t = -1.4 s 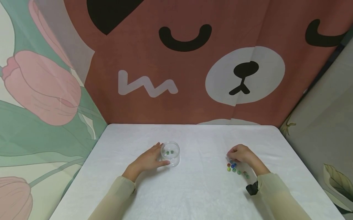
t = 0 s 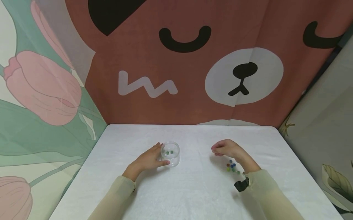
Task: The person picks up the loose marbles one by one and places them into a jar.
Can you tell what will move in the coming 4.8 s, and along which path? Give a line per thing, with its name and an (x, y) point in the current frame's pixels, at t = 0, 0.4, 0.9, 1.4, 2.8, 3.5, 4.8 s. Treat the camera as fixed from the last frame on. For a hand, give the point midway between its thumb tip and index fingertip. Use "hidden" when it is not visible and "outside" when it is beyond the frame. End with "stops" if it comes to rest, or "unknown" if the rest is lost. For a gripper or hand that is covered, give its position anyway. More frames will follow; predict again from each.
pale green glass marble: (213, 151) (204, 149) (197, 148) (185, 147) (167, 153) stops
right hand: (214, 151) (205, 148) (197, 147) (186, 146) (184, 144) (216, 148) (246, 171)

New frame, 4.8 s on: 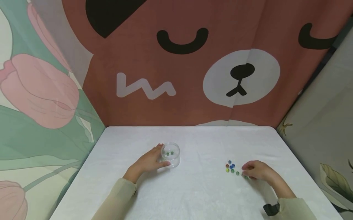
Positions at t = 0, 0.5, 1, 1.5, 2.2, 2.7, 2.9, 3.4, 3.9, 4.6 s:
greenish-brown glass marble: (243, 174) (243, 174) (241, 169) (226, 160) (209, 158) (184, 155) (184, 155) (186, 151) stops
right hand: (245, 172) (245, 174) (243, 168) (228, 161) (214, 157) (204, 158) (201, 158) (188, 152) (187, 153) (189, 150)

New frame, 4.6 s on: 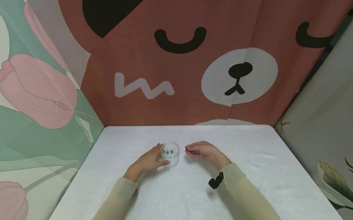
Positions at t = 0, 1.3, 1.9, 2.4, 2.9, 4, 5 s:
greenish-brown glass marble: (186, 150) (176, 147) hidden hidden hidden hidden hidden
right hand: (188, 149) (177, 146) (177, 147) (186, 147) (199, 150) (233, 164) (244, 177)

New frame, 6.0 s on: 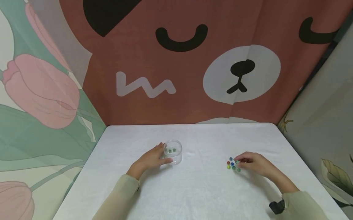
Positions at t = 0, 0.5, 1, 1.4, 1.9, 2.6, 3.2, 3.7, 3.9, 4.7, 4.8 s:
green glass marble: (237, 162) (225, 156) (216, 152) (208, 149) (198, 146) (189, 143) (181, 142) (178, 143) hidden hidden hidden
right hand: (238, 163) (226, 157) (216, 153) (208, 150) (198, 148) (190, 144) (182, 144) (180, 145) (180, 144) (201, 145) (206, 146)

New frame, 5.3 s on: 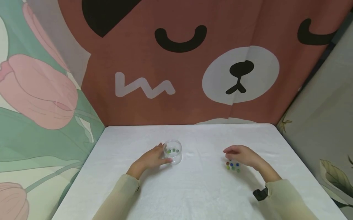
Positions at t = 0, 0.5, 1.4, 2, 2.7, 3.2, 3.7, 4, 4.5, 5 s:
blue glass marble: (238, 164) (238, 164) (238, 165) (234, 161) (230, 152) (222, 149) (216, 146) (211, 144) (204, 143) (199, 142)
right hand: (226, 155) (239, 165) (238, 168) (237, 163) (231, 153) (223, 149) (216, 146) (212, 145) (206, 143) (200, 142)

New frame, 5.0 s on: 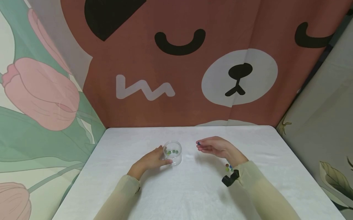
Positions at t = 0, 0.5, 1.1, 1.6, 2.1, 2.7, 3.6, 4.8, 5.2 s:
blue glass marble: (198, 143) (191, 142) (181, 144) (179, 153) (176, 163) stops
right hand: (200, 143) (192, 143) (183, 143) (180, 143) (188, 144) (201, 148) (223, 160) (238, 175) (238, 174)

